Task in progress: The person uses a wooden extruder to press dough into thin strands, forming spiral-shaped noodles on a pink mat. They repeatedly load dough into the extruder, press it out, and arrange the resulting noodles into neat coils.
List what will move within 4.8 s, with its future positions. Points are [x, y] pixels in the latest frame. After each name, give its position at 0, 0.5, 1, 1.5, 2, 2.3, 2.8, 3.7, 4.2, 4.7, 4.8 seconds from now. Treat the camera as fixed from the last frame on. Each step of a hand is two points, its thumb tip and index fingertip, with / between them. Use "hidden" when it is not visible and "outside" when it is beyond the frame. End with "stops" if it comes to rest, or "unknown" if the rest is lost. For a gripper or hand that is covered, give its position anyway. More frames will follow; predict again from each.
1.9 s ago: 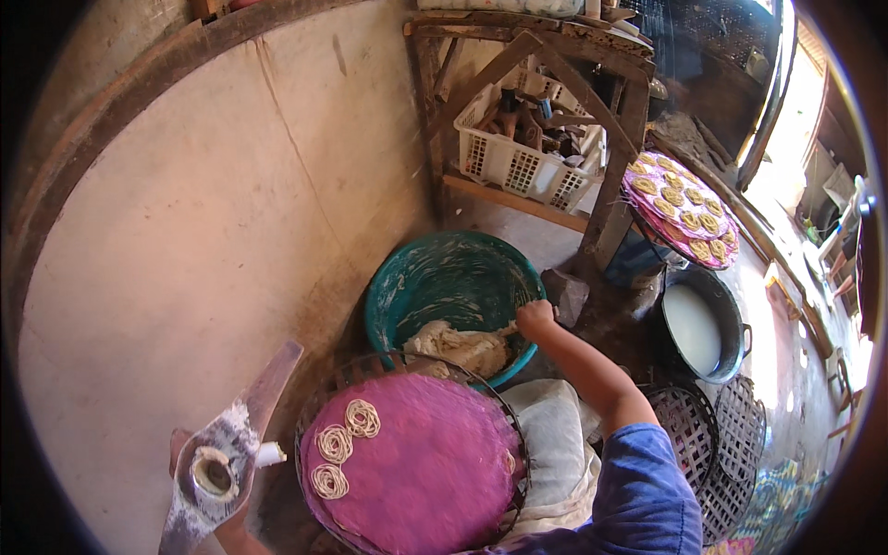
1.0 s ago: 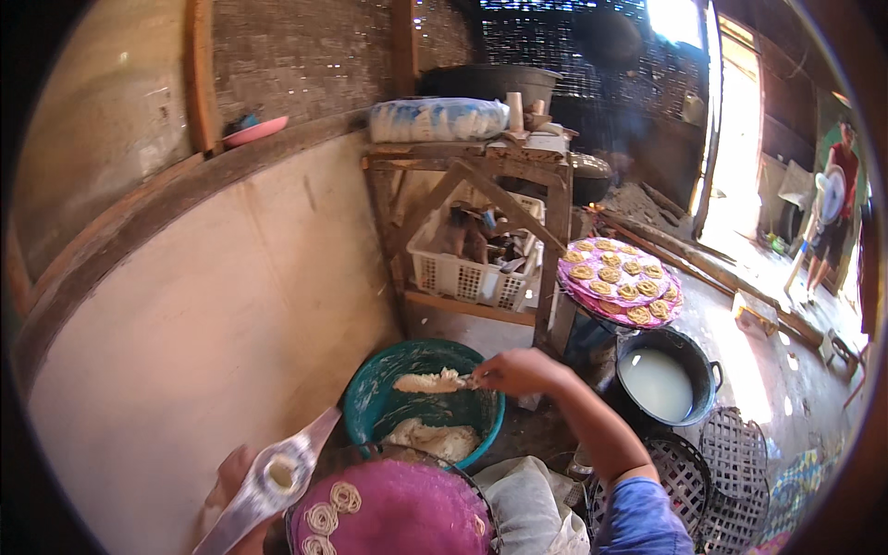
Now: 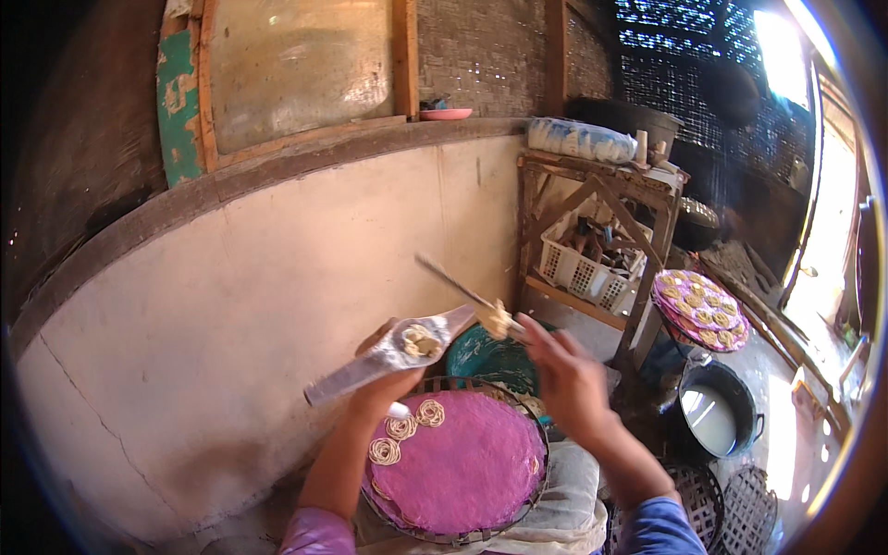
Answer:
dark wooden extruder body with brass barrel: [413, 343] [429, 326] [322, 344] [427, 356] [483, 445] [463, 516] [446, 527] [436, 506] [402, 454] [391, 455] [396, 463]
light wooden T-shaped plunger: [397, 409] [357, 377] [368, 377] [488, 450] [568, 417] [480, 492] [432, 492] [470, 447] [401, 430] [393, 430] [401, 437]
dough spatula with wooden handle: [483, 307] [476, 344] [531, 396] [546, 408] stops
left hand: [433, 345]/[420, 333] [437, 330]/[418, 320] [345, 346]/[335, 338] [426, 367]/[424, 366] [503, 459]/[505, 438] [518, 516]/[532, 504] [451, 516]/[455, 502] [320, 408]/[397, 381] [310, 400]/[328, 393] [303, 392]/[318, 391] [308, 396]/[324, 396]
right hand: [542, 361]/[521, 326] [506, 393]/[496, 358] [535, 395]/[537, 393] [520, 416]/[474, 434] [557, 462]/[575, 385] [513, 515]/[508, 450] [652, 356]/[644, 360] [545, 471]/[500, 523] [420, 427]/[437, 462] [422, 430]/[443, 463] [432, 437]/[452, 467]

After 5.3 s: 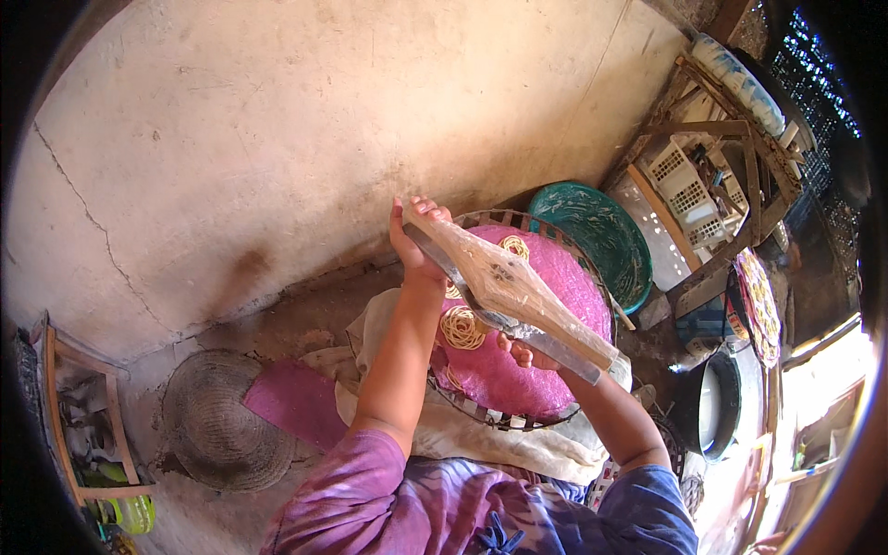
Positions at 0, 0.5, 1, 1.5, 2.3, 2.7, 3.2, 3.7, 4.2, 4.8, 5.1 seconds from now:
dark wooden extruder body with brass barrel: [493, 316] [493, 293] [515, 269] [524, 274] [527, 263] [550, 257] [554, 263] [560, 278] [563, 242] [569, 233] [572, 250]
light wooden T-shaped plunger: [502, 282] [508, 259] [529, 242] [541, 252] [537, 232] [564, 234] [570, 247] [564, 251] [577, 224] [579, 211] [583, 228]
left hand: [391, 200]/[409, 206] [379, 159]/[404, 168] [427, 160]/[456, 166] [446, 167]/[468, 178] [423, 133]/[449, 148] [482, 160]/[504, 169] [486, 156]/[506, 168] [476, 169]/[490, 182] [489, 127]/[508, 145] [499, 138]/[518, 148] [505, 152]/[521, 163]
right hand: [545, 282]/[493, 307] [559, 264]/[519, 297] [569, 254]/[558, 300] [585, 262]/[574, 316] [573, 249]/[539, 271] [594, 245]/[591, 297] [603, 255]/[597, 305] [595, 264]/[556, 274] [620, 237]/[593, 274] [613, 219]/[616, 270] [618, 235]/[619, 281]

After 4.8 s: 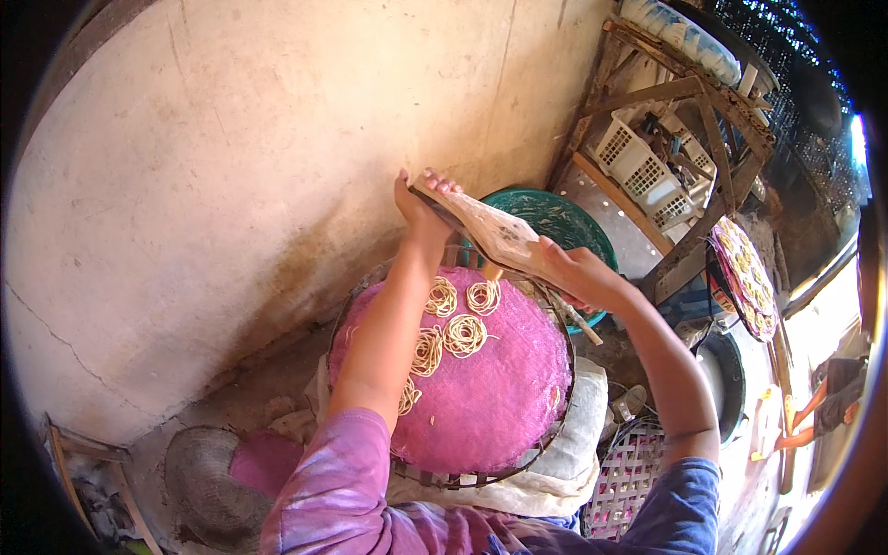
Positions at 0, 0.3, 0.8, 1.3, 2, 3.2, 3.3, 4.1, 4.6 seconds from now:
dark wooden extruder body with brass barrel: [494, 264] [503, 281] [497, 279] [434, 338] [270, 472] [273, 493] [273, 495] [322, 467] [443, 448]
light wooden T-shaped plunger: [502, 236] [513, 254] [498, 249] [429, 222] [305, 500] [325, 518] [325, 519] [341, 443] [458, 468]
left hand: [401, 170]/[421, 178] [412, 183]/[430, 192] [397, 193]/[410, 204] [229, 157]/[247, 182] [98, 430]/[175, 496] [211, 445]/[270, 505] [212, 445]/[271, 505] [122, 378]/[166, 376] [495, 465]/[495, 440]
right hand: [543, 239]/[559, 295] [553, 255]/[566, 305] [534, 255]/[499, 280] [509, 288]/[493, 270] [502, 327]/[498, 319] [481, 333]/[456, 326] [480, 339]/[453, 331] [422, 465]/[404, 422] [492, 404]/[465, 384]

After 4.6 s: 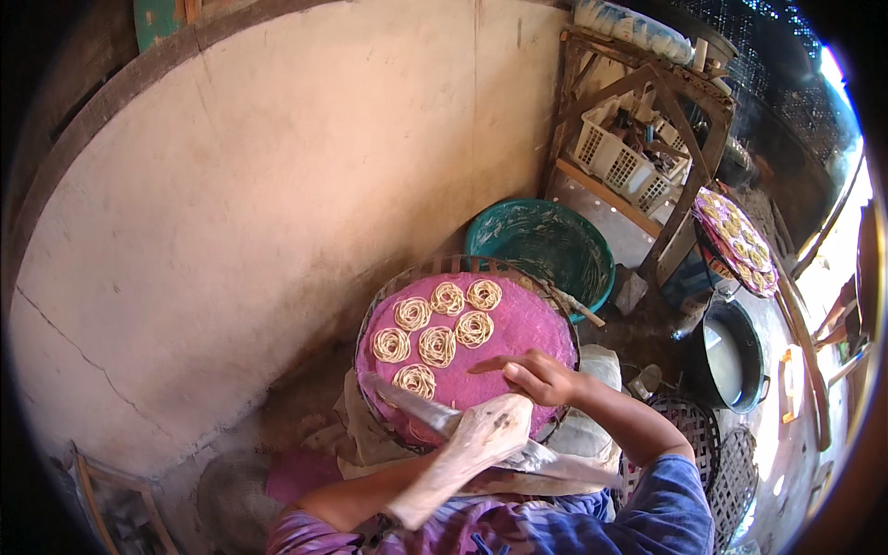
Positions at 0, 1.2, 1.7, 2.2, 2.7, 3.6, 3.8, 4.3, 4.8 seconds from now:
dark wooden extruder body with brass barrel: [465, 429] [437, 154] [469, 173] [416, 166] [450, 226] [496, 261] [487, 267] [474, 270] [468, 274]
light wooden T-shaped plunger: [479, 438] [514, 189] [539, 211] [490, 188] [473, 176] [457, 200] [454, 202] [432, 206] [371, 253]
dough spatula with wooden handle: [577, 307] [577, 307] [577, 307] [577, 307] [577, 307] [573, 291] [565, 301] [559, 297] [569, 288]
left hand: [514, 438]/[512, 417] [461, 156]/[466, 146] [499, 182]/[493, 182] [436, 171]/[436, 172] [498, 227]/[470, 192] [488, 239]/[487, 233] [483, 242]/[477, 235] [467, 250]/[464, 238] [462, 261]/[456, 250]
right hand: [500, 373]/[476, 364] [564, 256]/[558, 269] [580, 239]/[584, 220] [564, 279]/[570, 271] [561, 379]/[559, 373] [589, 296]/[590, 301] [579, 301]/[580, 302] [567, 296]/[570, 300] [631, 293]/[610, 298]

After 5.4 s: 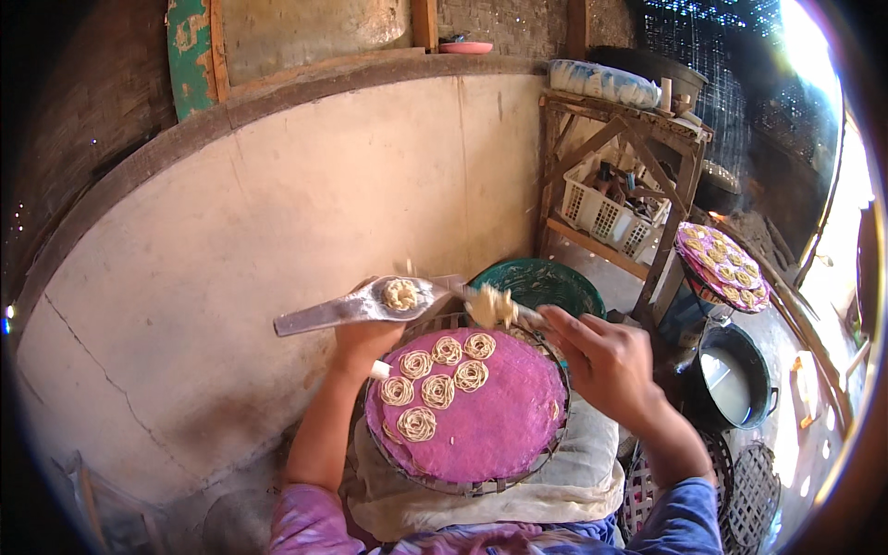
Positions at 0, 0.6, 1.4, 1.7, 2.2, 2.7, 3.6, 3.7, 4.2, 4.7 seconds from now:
dark wooden extruder body with brass barrel: [395, 298] [410, 279] [411, 303] [445, 406] [465, 426] [463, 421] [468, 425] [468, 427] [470, 424] [478, 396]
light wooden T-shaped plunger: [377, 368] [335, 341] [491, 404] [563, 369] [483, 385] [473, 388] [476, 400] [477, 402] [459, 392] [486, 371]
dough spatula with wooden handle: [502, 308] [460, 311] [563, 362] stops
left hand: [422, 305]/[418, 292] [420, 280]/[419, 269] [423, 319]/[424, 320] [465, 423]/[460, 390] [498, 457]/[513, 413] [366, 338]/[393, 339] [362, 346]/[384, 358] [362, 347]/[382, 358] [336, 351]/[349, 362] [373, 321]/[399, 330]
right hand: [563, 345]/[544, 310] [498, 358]/[490, 335] [527, 380]/[491, 416] [582, 386]/[546, 356] [527, 409]/[504, 393] [517, 392]/[512, 435] [519, 407]/[524, 441] [533, 385]/[512, 426] [493, 429]/[484, 444] [527, 362]/[516, 388]

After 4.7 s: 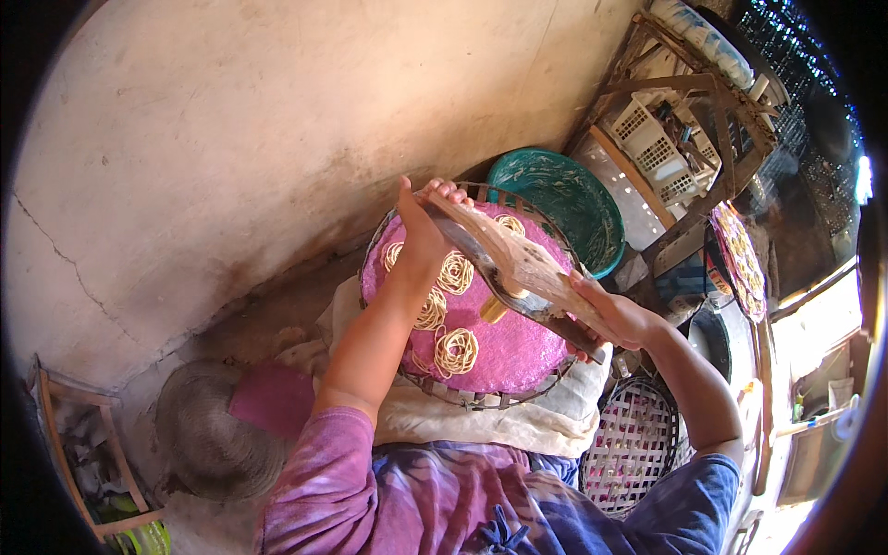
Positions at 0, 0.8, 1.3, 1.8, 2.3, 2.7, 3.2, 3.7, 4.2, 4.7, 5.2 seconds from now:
dark wooden extruder body with brass barrel: [508, 293] [521, 300] [506, 296] [539, 273] [547, 263] [547, 288] [541, 282] [553, 247] [545, 233] [544, 262] [549, 239]
light wooden T-shaped plunger: [524, 266] [534, 273] [506, 261] [553, 252] [559, 238] [561, 266] [545, 249] [564, 226] [560, 214] [558, 241] [559, 215]
left hand: [394, 170]/[429, 187] [410, 176]/[432, 199] [381, 176]/[398, 198] [433, 157]/[466, 176] [449, 141]/[472, 160] [458, 167]/[472, 192] [440, 153]/[449, 179] [467, 145]/[490, 160] [467, 125]/[484, 143] [477, 150]/[485, 169] [460, 114]/[465, 137]
right hand: [579, 272]/[548, 295] [590, 286]/[574, 334] [532, 299]/[504, 310] [594, 259]/[574, 290] [603, 252]/[598, 305] [625, 260]/[579, 305] [547, 301]/[532, 302] [597, 227]/[594, 276] [598, 224]/[597, 272] [622, 234]/[572, 255] [564, 266]/[551, 247]

